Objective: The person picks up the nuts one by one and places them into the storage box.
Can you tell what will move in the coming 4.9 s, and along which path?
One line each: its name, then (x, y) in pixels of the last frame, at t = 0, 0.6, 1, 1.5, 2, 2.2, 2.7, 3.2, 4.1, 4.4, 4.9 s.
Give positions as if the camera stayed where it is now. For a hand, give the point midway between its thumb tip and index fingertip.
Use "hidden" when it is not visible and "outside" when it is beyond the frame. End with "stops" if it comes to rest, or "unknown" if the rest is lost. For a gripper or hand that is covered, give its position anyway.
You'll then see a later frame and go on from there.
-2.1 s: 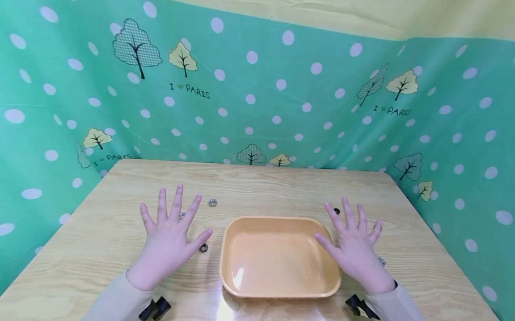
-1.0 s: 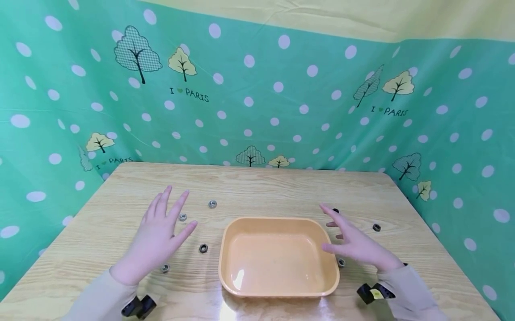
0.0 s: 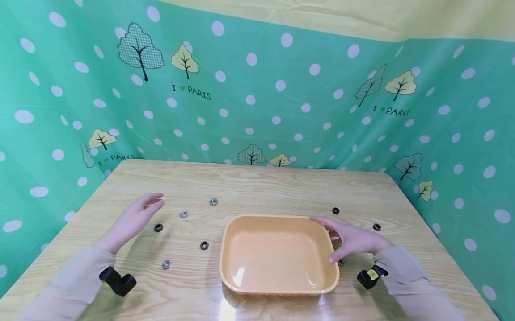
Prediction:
left hand: (157, 198) (151, 205) (151, 211) (156, 217) (154, 222) (155, 225) (153, 233) stops

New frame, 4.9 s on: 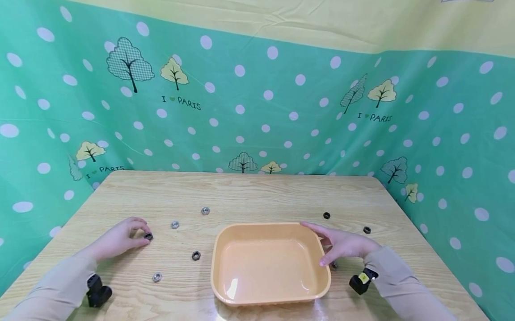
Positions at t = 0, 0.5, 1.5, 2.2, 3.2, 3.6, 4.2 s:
black hex nut: (149, 236) (150, 231) (173, 220) (206, 209) (253, 201) (272, 207) (289, 218)
left hand: (144, 241) (146, 237) (169, 222) (201, 211) (251, 204) (270, 210) (288, 221)

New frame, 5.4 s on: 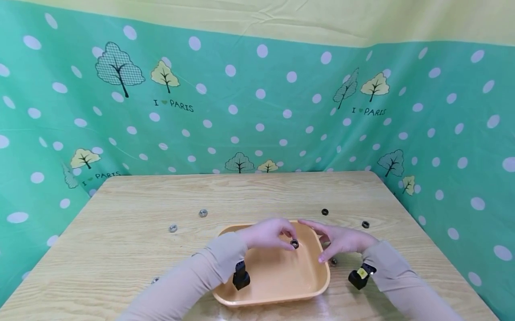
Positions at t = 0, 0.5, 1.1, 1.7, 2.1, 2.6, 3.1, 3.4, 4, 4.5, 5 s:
black hex nut: (295, 243) (296, 253) (294, 255) stops
left hand: (293, 248) (294, 257) (292, 259) (291, 260) (291, 261) (291, 262) (294, 257) (297, 250) (297, 237) (283, 223) (263, 219)

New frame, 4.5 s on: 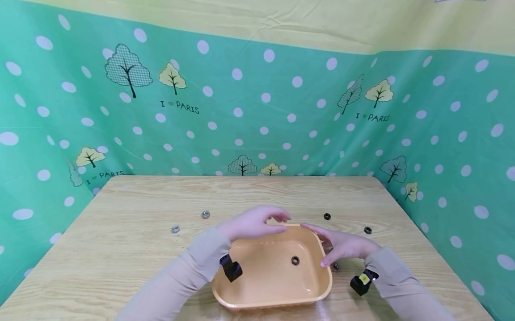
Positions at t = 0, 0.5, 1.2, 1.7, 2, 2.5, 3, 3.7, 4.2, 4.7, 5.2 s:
left hand: (286, 225) (266, 221) (234, 221) (214, 222) (198, 223) (174, 224) (172, 227) (175, 234) (171, 233) stops

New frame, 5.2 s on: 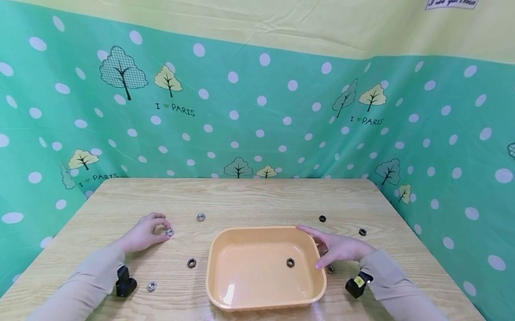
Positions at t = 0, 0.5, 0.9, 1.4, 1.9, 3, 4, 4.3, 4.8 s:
silver hex nut: (170, 232) (169, 233) (170, 229) (170, 223) (173, 221) (195, 212) (213, 208) (224, 206) (243, 207)
left hand: (165, 237) (165, 237) (166, 233) (165, 227) (168, 225) (190, 216) (208, 212) (221, 210) (239, 211)

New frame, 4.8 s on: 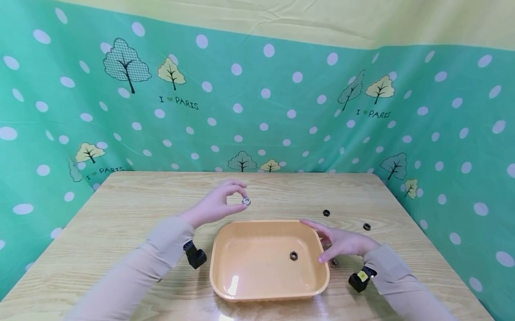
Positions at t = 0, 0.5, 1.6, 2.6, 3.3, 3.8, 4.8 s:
silver hex nut: (246, 202) (263, 205) (280, 220) (283, 232) (282, 246) (281, 252) (279, 256)
left hand: (243, 206) (260, 210) (278, 224) (281, 235) (280, 252) (276, 257) (275, 261)

